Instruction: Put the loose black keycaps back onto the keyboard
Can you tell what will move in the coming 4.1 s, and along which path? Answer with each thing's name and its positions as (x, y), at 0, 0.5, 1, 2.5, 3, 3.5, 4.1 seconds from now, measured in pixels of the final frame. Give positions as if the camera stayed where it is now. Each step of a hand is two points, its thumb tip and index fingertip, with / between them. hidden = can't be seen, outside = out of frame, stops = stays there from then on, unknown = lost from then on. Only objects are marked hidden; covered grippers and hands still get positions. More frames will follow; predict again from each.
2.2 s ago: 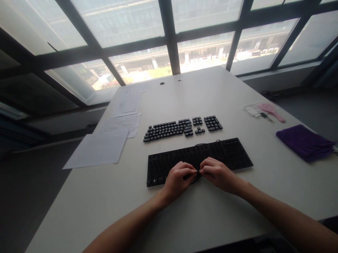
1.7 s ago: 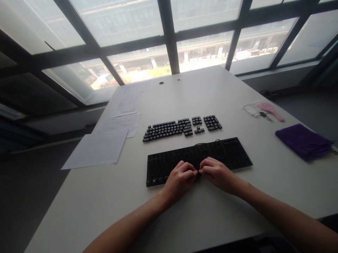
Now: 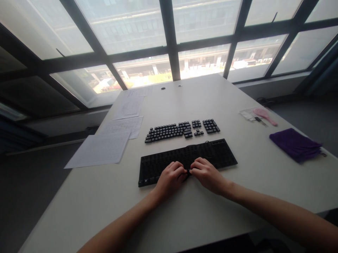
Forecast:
small black keycap: (186, 136) (186, 136) (186, 138) (194, 171) stops
small black keycap: (190, 136) (190, 136) (190, 137) (196, 170) stops
left hand: (186, 174)/(187, 175) (185, 140)/(186, 138) (186, 140)/(188, 139) (194, 172)/(195, 173) stops
right hand: (193, 174)/(190, 176) (193, 137)/(191, 137) (190, 138)/(190, 140) (198, 170)/(201, 176) stops

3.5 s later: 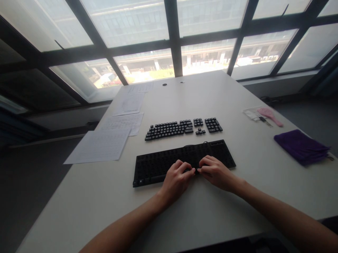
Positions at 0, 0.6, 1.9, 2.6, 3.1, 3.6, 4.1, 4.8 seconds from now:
black arrow keycap: (197, 133) (197, 133) (197, 131) (205, 165) (206, 169) stops
black arrow keycap: (200, 132) (200, 132) (201, 131) (211, 155) (210, 167) stops
left hand: (193, 173)/(196, 172) (194, 174)/(196, 173) (198, 133)/(198, 135) (204, 166)/(205, 163) (206, 170)/(207, 169) (206, 170)/(208, 170) (207, 169)/(208, 171) (208, 169)/(208, 173)
right hand: (200, 171)/(202, 176) (199, 171)/(202, 176) (201, 132)/(200, 135) (211, 154)/(211, 154) (211, 168)/(211, 169) (211, 167)/(210, 168) (210, 167)/(211, 172) (209, 167)/(213, 173)

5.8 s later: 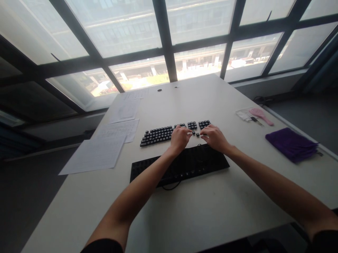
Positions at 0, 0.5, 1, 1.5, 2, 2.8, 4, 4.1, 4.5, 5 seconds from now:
black arrow keycap: (194, 132) (195, 133) (202, 164) (203, 165) (203, 165) (204, 165) hidden hidden hidden hidden
black arrow keycap: (198, 134) (198, 133) (209, 164) (208, 166) (208, 167) (208, 167) hidden hidden hidden hidden
wide black keycap: hidden hidden hidden hidden hidden (206, 133) (206, 133) (206, 133) (205, 134) (214, 149)
small black keycap: hidden hidden hidden hidden hidden (211, 132) (211, 132) (211, 132) (211, 133) (219, 143)
left hand: (192, 134)/(193, 133) (195, 135)/(196, 134) (202, 166)/(204, 165) (202, 166)/(204, 167) (202, 166)/(205, 166) (203, 166)/(206, 167) (203, 141)/(204, 139) (205, 136)/(205, 134) (205, 134)/(206, 136) (212, 151)/(214, 149)
right hand: (201, 137)/(200, 137) (199, 134)/(198, 136) (211, 168)/(210, 168) (210, 169)/(208, 171) (210, 168)/(208, 174) (209, 169)/(207, 174) (218, 136)/(213, 136) (215, 133)/(211, 132) (211, 133)/(210, 135) (219, 143)/(217, 144)

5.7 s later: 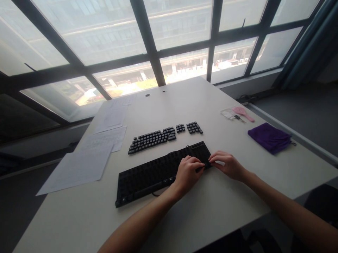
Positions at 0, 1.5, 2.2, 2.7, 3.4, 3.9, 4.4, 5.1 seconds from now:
long black keycap: (201, 131) (201, 131) (213, 158) (212, 159) (214, 158) hidden hidden hidden
wide black keycap: hidden hidden (131, 152) (131, 152) (131, 152) (131, 152) (131, 155) (120, 170)
left hand: (204, 167)/(206, 166) (187, 172)/(191, 170) (129, 174)/(133, 171) (125, 174)/(131, 168) (122, 173)/(131, 167) (129, 158)/(131, 152) (131, 158)/(133, 155) (121, 172)/(122, 169)
right hand: (212, 163)/(210, 165) (199, 131)/(201, 131) (215, 161)/(215, 155) (214, 161)/(212, 156) (220, 162)/(215, 154) (194, 157)/(191, 152) (138, 153)/(138, 154) (136, 154)/(137, 156)

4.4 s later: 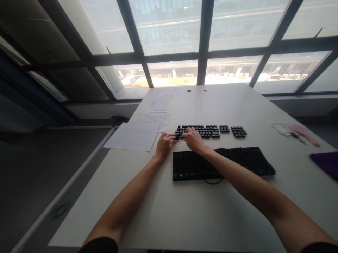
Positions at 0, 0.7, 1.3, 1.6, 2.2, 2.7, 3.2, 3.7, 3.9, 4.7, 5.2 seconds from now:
wide black keycap: (176, 138) (171, 146) (179, 170) (180, 170) (178, 172) (177, 173) (177, 173) (177, 173) (177, 173) hidden hidden
small black keycap: (182, 136) (179, 137) (186, 165) (185, 166) (185, 168) (184, 171) (183, 172) (184, 173) hidden hidden hidden
small black keycap: hidden hidden hidden hidden hidden hidden hidden hidden (185, 137) (185, 139) (189, 169)
small black keycap: hidden hidden hidden hidden hidden hidden hidden hidden (188, 137) (187, 138) (195, 167)
left hand: (176, 140)/(178, 139) (172, 149)/(173, 146) (179, 172)/(182, 169) (178, 172)/(182, 171) (177, 177)/(181, 172) (174, 170)/(179, 166) (172, 167)/(177, 164) (174, 161)/(179, 158) (179, 143)/(180, 141) (185, 141)/(186, 141) (190, 169)/(191, 170)
right hand: (184, 138)/(183, 138) (181, 137)/(181, 140) (188, 164)/(186, 165) (187, 167)/(185, 168) (187, 169)/(184, 171) (185, 171)/(183, 173) (185, 174)/(182, 175) (186, 175)/(185, 178) (192, 152)/(187, 151) (188, 139)/(188, 142) (195, 168)/(195, 169)

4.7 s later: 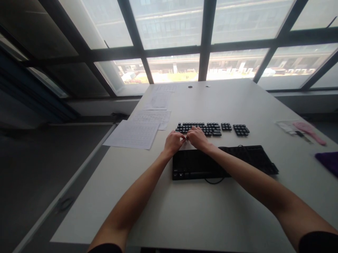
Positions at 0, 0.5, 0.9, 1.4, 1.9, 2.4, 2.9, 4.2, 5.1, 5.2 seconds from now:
small black keycap: (185, 137) (189, 168) (190, 169) (190, 170) (191, 171) hidden hidden hidden hidden hidden
small black keycap: (187, 136) (195, 167) (194, 169) (193, 169) (194, 170) hidden hidden hidden hidden hidden
small black keycap: hidden hidden hidden hidden hidden (192, 135) (191, 135) (200, 169) hidden hidden
small black keycap: hidden hidden hidden hidden hidden (195, 135) (194, 135) (203, 168) hidden hidden
left hand: (185, 140)/(186, 139) (190, 169)/(191, 170) (190, 170)/(192, 171) (190, 170)/(192, 172) (191, 172)/(191, 176) (188, 142)/(189, 139) (191, 136)/(193, 137) (200, 170)/(201, 172) (199, 152)/(200, 149) (198, 142)/(199, 139)
right hand: (188, 137)/(188, 140) (195, 167)/(195, 168) (194, 170)/(193, 173) (194, 170)/(195, 175) (194, 172)/(196, 175) (200, 140)/(197, 138) (194, 136)/(194, 139) (203, 170)/(203, 174) (207, 150)/(203, 149) (207, 141)/(203, 139)

